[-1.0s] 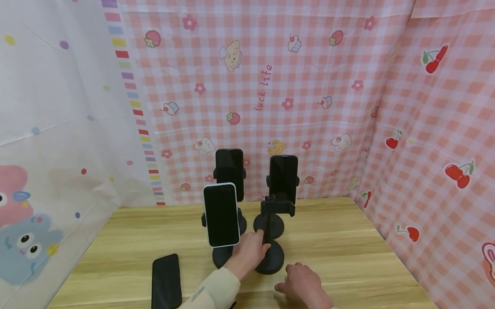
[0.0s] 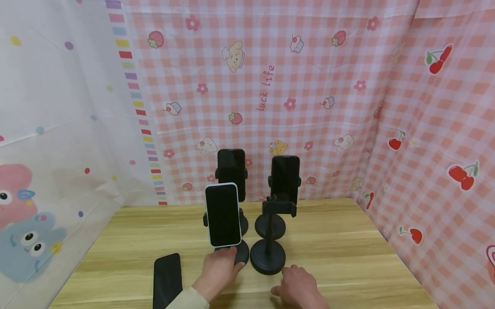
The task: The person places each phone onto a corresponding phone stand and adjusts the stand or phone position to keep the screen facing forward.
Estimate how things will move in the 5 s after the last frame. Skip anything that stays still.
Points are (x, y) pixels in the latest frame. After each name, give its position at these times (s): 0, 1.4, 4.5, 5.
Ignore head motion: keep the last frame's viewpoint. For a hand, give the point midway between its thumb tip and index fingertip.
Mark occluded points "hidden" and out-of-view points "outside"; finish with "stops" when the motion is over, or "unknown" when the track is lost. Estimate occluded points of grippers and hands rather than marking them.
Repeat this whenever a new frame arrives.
black smartphone: (168, 282) (167, 282) (179, 275) (186, 279)
left hand: (238, 256) (169, 259) unknown
right hand: (277, 281) (239, 276) (187, 286) (196, 292)

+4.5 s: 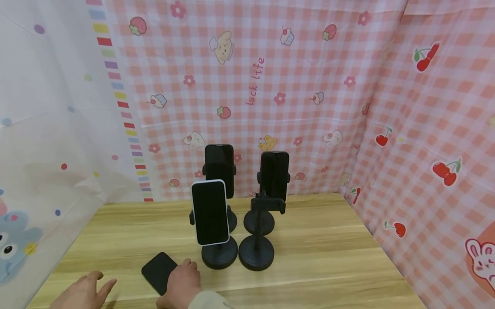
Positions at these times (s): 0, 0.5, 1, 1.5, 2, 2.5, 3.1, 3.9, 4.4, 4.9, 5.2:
black smartphone: (165, 275) (172, 278) (184, 285) (201, 280) (225, 274) (244, 262) (253, 259) (255, 254) (262, 233) (265, 218) (267, 213)
right hand: (174, 285) (183, 291) (198, 291) (212, 289) (233, 285) (247, 271) (255, 266) (256, 260) (261, 241) (262, 227) (262, 223)

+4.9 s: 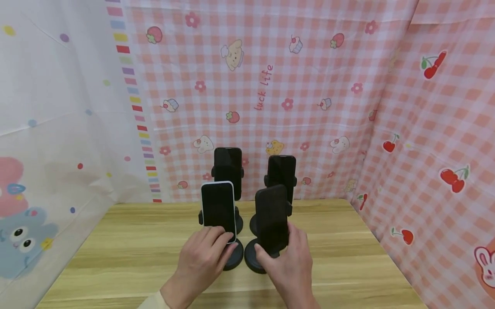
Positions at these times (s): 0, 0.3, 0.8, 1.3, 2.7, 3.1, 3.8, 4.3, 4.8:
black smartphone: (272, 220) (273, 215) (276, 211) (281, 208) (285, 206) (284, 206) (283, 207) (277, 206) (274, 206)
left hand: (234, 235) (245, 221) (260, 208) (271, 207) (266, 204) (265, 205) (272, 204) (266, 204) (263, 202)
right hand: (269, 228) (268, 225) (270, 221) (275, 218) (281, 216) (279, 215) (279, 216) (284, 200) (282, 200)

